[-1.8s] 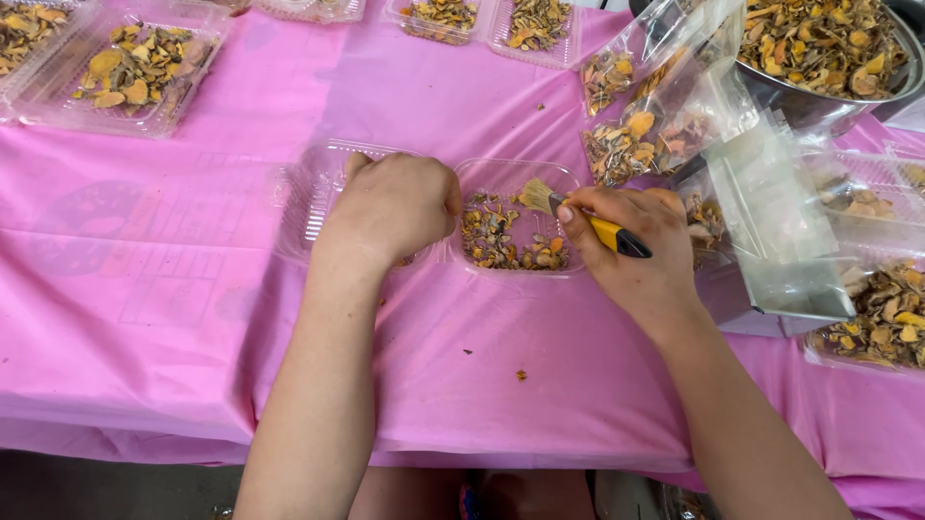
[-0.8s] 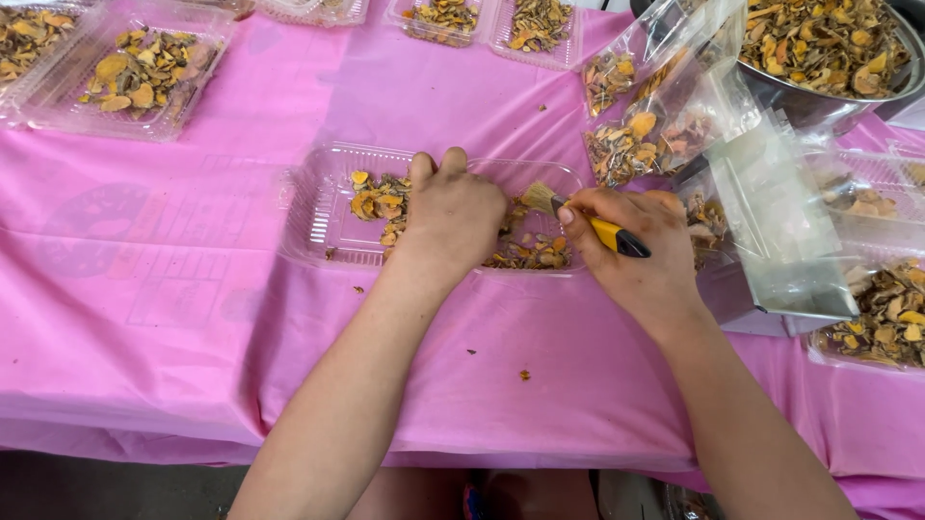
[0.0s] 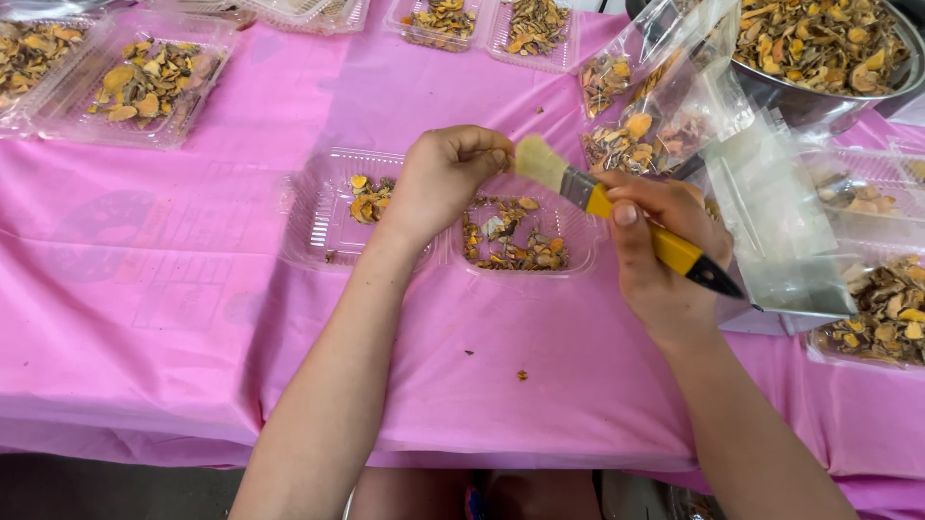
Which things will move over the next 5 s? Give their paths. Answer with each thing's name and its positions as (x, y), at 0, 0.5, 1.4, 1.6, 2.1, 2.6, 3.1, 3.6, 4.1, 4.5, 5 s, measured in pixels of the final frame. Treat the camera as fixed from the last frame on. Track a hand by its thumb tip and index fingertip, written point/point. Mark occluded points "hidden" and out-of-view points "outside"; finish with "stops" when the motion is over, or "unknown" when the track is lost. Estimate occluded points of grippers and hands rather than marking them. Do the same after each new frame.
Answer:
yellow and black paintbrush: (624, 214) (582, 221) (606, 219) (598, 233) (605, 224) (595, 230) (589, 240) (596, 221) (608, 227) stops
thin dried turmeric slice: hidden hidden hidden hidden hidden hidden (504, 175) (424, 185) hidden hidden hidden
left hand: (503, 159)/(518, 148) (464, 185)/(475, 179) (493, 206)/(496, 211) (502, 188)/(512, 180) (407, 184)/(422, 175) (462, 227)/(470, 232) (504, 174)/(508, 164) (421, 195)/(412, 184) (491, 239)/(489, 241) (505, 202)/(513, 202) (444, 161)/(449, 160)
right hand: (620, 198)/(609, 195) (565, 218)/(567, 210) (582, 207)/(583, 197) (574, 220)/(571, 217) (582, 206)/(587, 205) (575, 213)/(578, 214) (561, 220)/(569, 224) (574, 208)/(579, 206) (586, 206)/(588, 206) (597, 216)/(593, 210) (586, 209)/(588, 213)

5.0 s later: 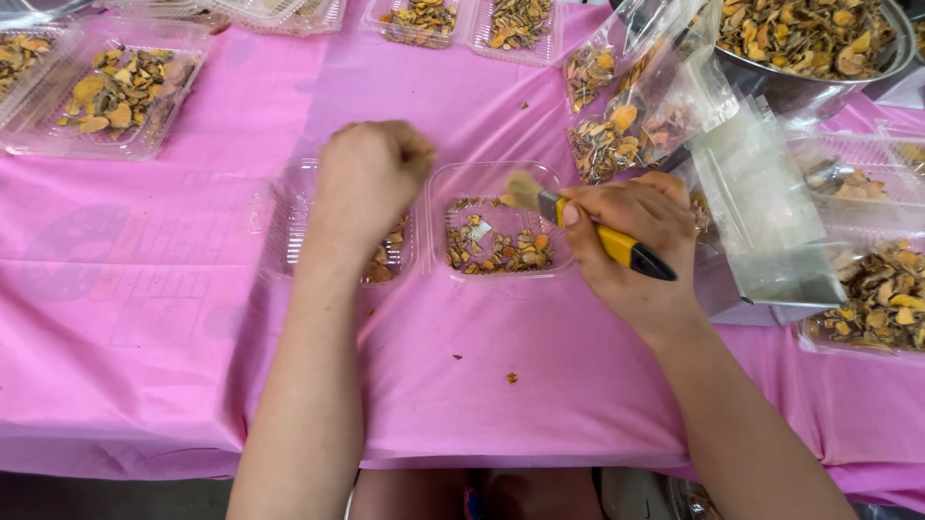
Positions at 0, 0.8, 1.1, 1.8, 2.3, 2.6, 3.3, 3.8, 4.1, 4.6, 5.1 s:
yellow and black paintbrush: (590, 227) (606, 227) (605, 242) (589, 247) (614, 236) (629, 232) (598, 233) (587, 228) (592, 226) (612, 216) (568, 233)
orange dried turmeric slice: hidden hidden hidden hidden hidden (519, 207) (437, 140) hidden hidden hidden hidden
left hand: (423, 160)/(428, 159) (491, 230)/(491, 229) (485, 193)/(490, 181) (396, 207)/(391, 199) (528, 265)/(517, 250) (499, 224)/(492, 216) (435, 164)/(446, 141) (468, 249)/(462, 244) (473, 224)/(467, 229) (503, 175)/(509, 166) (419, 191)/(420, 182)
right hand: (566, 204)/(569, 208) (592, 202)/(584, 202) (585, 211)/(579, 221) (566, 219)/(573, 241) (593, 202)/(592, 218) (622, 203)/(611, 204) (580, 207)/(574, 220) (561, 208)/(563, 210) (569, 204)/(572, 206) (608, 199)/(598, 195) (538, 221)/(545, 221)

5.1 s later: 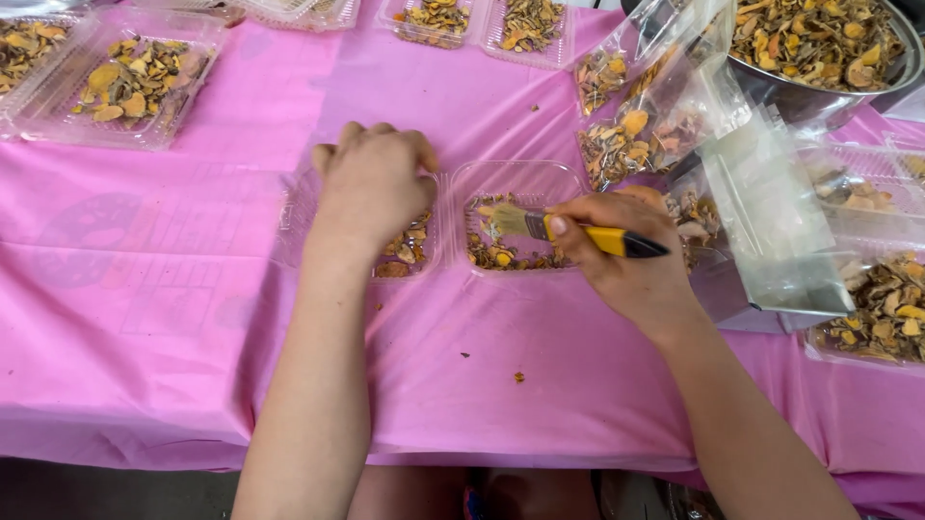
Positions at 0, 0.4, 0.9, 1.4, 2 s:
yellow and black paintbrush: (578, 233) (572, 234) (627, 211) (612, 225) (593, 220)
yellow dried turmeric slice: hidden hidden (516, 176) (493, 149) hidden
left hand: (430, 189)/(430, 179) (483, 244)/(476, 236) (506, 192)/(512, 191) (491, 157)/(507, 141) (477, 243)/(475, 235)
right hand: (549, 220)/(555, 220) (550, 220)/(553, 227) (617, 186)/(608, 191) (588, 207)/(586, 205) (562, 206)/(573, 203)

